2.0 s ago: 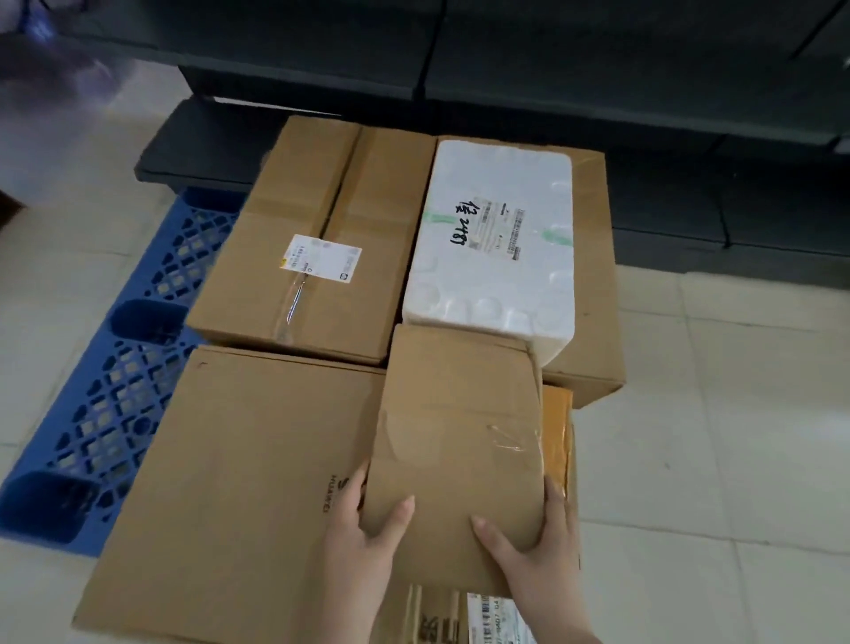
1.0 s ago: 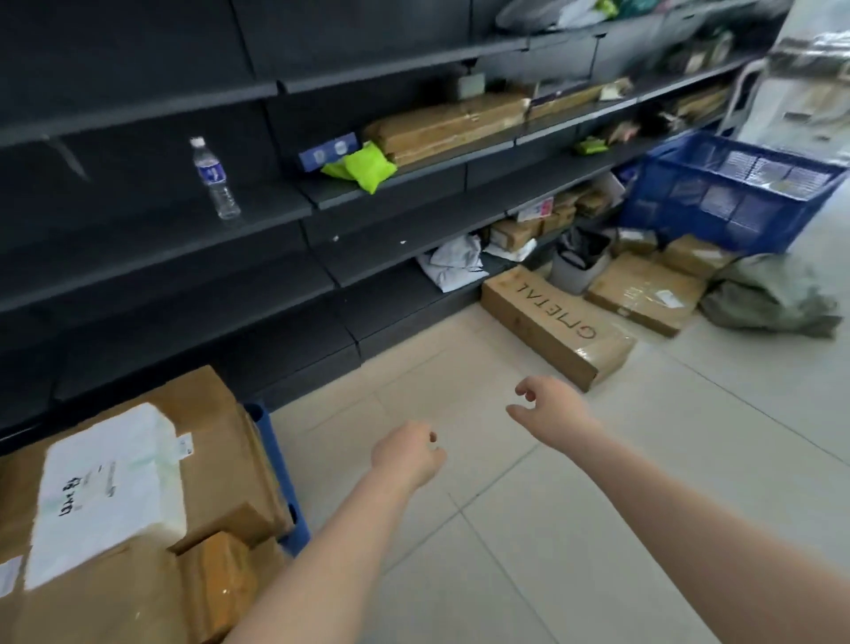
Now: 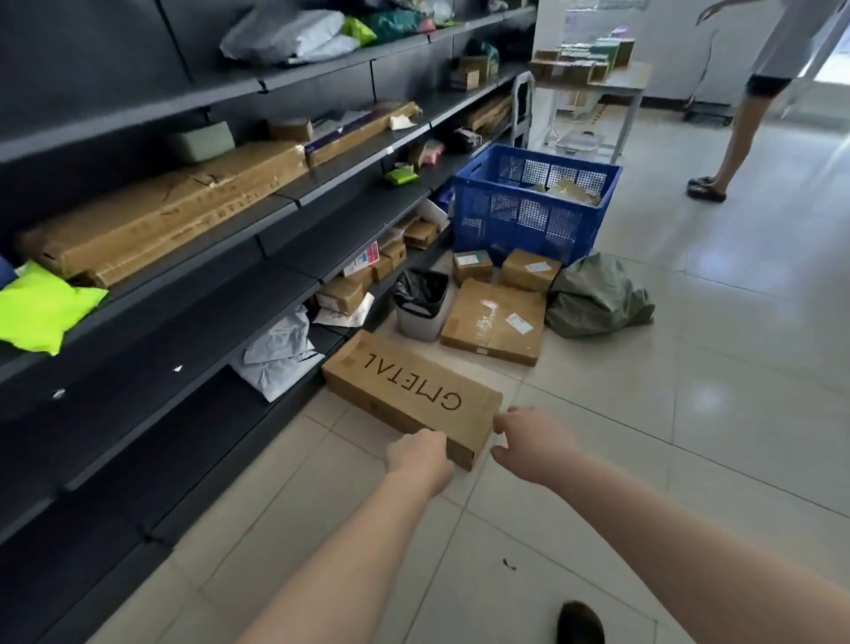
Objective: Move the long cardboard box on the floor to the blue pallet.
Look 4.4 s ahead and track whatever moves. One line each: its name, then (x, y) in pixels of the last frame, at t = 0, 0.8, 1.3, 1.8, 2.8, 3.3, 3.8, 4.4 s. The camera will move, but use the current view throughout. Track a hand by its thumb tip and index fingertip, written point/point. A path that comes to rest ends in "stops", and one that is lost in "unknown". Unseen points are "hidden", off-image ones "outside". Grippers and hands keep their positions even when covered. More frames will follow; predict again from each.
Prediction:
long GMETAL cardboard box: (412, 393) (412, 393) (412, 393) (418, 397) (391, 368) (245, 587) hidden hidden
left hand: (442, 450)/(439, 446) (466, 362)/(468, 368) (445, 372)/(440, 378) (433, 414)/(421, 433) (448, 371)/(445, 395) outside unknown
right hand: (492, 440)/(495, 427) (502, 330)/(501, 332) (481, 342)/(481, 340) (453, 387)/(456, 376) (446, 303)/(442, 304) (426, 380)/(381, 369) unknown

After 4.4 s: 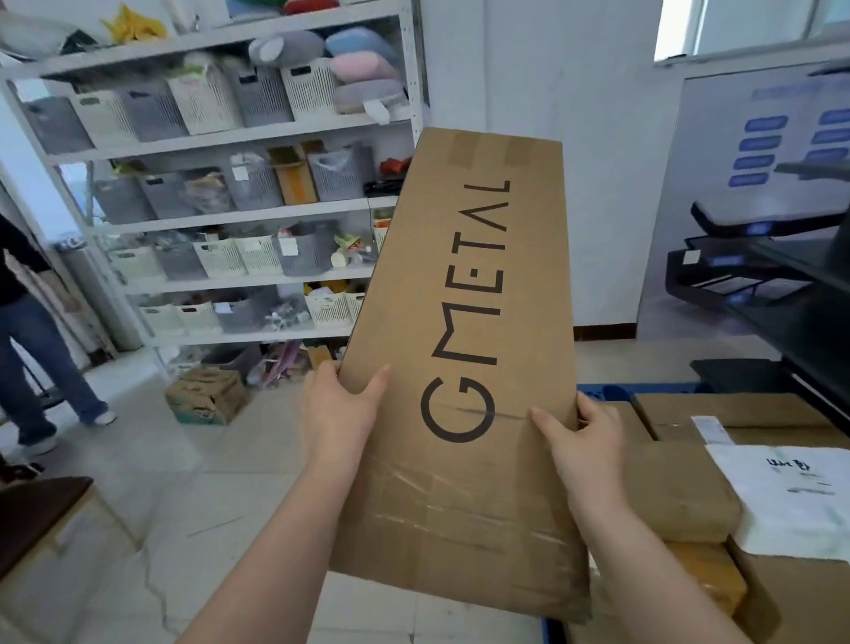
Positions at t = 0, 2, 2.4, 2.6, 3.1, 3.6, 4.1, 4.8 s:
long GMETAL cardboard box: (467, 348) (622, 302) (662, 379) (681, 413) (656, 385) (621, 370) (599, 371) (599, 371)
left hand: (383, 360)/(346, 363) (588, 291)/(587, 293) unknown
right hand: (533, 403)/(558, 387) (600, 329)/(619, 343) unknown

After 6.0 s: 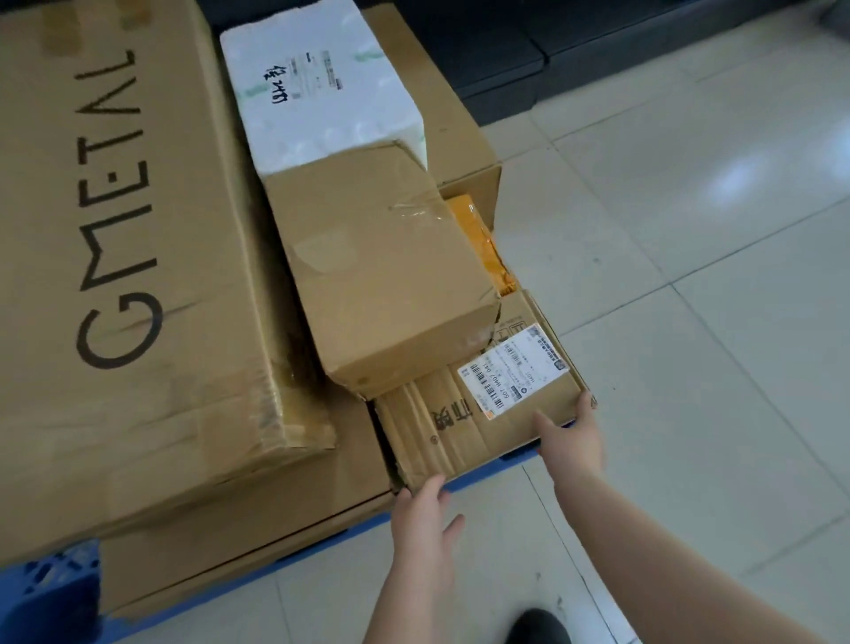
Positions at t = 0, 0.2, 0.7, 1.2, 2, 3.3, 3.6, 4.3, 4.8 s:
left hand: (444, 479)/(426, 476) (431, 477)/(419, 474) (476, 529)/(461, 515) (484, 459)/(494, 462) (689, 176)/(656, 184) outside outside (469, 54)/(475, 95) (455, 152)/(483, 193)
right hand: (538, 411)/(588, 387) (528, 420)/(584, 386) (584, 476)/(601, 447) (530, 424)/(523, 412) outside/(823, 66) outside outside outside (383, 37)/(370, 24)

